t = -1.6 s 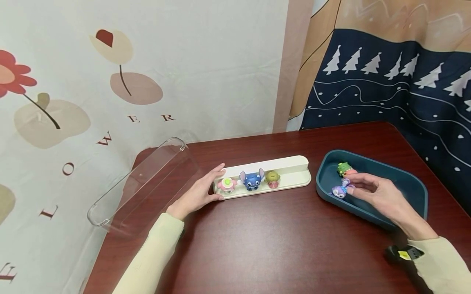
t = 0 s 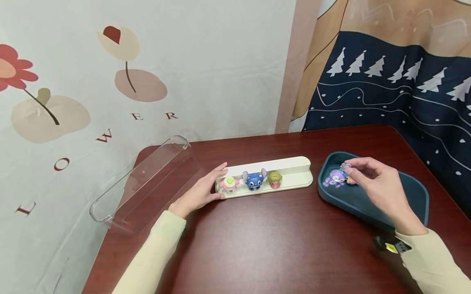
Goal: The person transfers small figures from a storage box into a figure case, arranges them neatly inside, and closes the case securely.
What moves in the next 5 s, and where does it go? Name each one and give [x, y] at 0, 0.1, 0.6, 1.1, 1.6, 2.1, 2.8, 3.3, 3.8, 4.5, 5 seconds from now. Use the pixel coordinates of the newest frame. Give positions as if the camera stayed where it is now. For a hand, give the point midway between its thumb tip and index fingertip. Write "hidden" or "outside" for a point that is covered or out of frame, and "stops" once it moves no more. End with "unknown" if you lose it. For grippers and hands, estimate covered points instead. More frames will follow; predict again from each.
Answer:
purple rabbit figure: [336, 177] [333, 176] [311, 175] [296, 175] [292, 175] stops
right hand: [341, 167] [336, 165] [311, 164] [293, 165] [288, 166] [287, 167] [287, 167] [291, 164] [302, 163] [323, 162] [337, 165]

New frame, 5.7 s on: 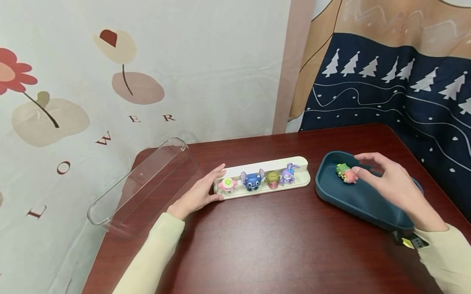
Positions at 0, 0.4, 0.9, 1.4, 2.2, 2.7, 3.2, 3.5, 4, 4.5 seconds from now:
pink and green figure: [347, 173] [347, 173] [347, 173] [346, 173] [341, 175] [342, 176] [346, 171] [348, 168] [335, 163] [316, 164]
right hand: [349, 163] [352, 155] [340, 164] [337, 168] [336, 174] [337, 177] [342, 172] [343, 170] [331, 164] [312, 163]

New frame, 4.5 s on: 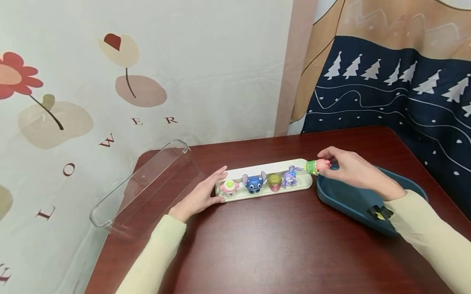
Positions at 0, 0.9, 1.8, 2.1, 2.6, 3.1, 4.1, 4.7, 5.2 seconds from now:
pink and green figure: [318, 167] [309, 172] [304, 176] stops
dark teal storage box: [372, 194] [372, 194] [372, 194] [372, 194] [372, 194] [372, 194] [387, 186] stops
right hand: [314, 165] [304, 171] [297, 174] [297, 173] [301, 173] [306, 172] [343, 199] [340, 183] [323, 174]

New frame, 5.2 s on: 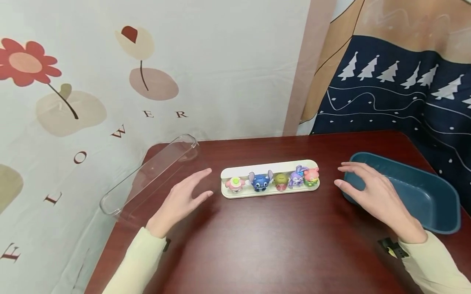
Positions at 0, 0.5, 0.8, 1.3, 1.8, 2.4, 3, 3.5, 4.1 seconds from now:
clear plastic case cover: [156, 180] [156, 180] [156, 180] [156, 180] [155, 181] [151, 173] [170, 163] [197, 160] [225, 162]
left hand: [204, 182] [160, 179] [131, 183] [109, 195] [112, 200] [107, 196] [121, 188] [143, 182] [170, 175]
right hand: [332, 177] [323, 177] [320, 177] [318, 178] [317, 178] [314, 178] [307, 173] [303, 169] [303, 165]

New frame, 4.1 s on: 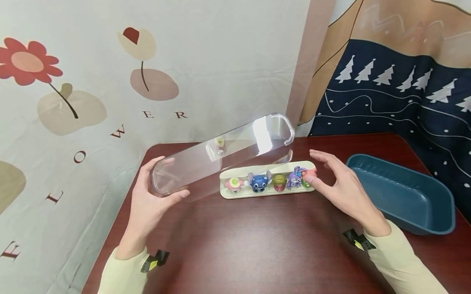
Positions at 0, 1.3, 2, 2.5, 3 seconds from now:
clear plastic case cover: [224, 162] [271, 161] [272, 162] [270, 164] [268, 167]
left hand: [169, 175] [216, 162] [222, 160] [221, 160] [222, 163]
right hand: [301, 165] [320, 157] [312, 155] [308, 157] [304, 162]

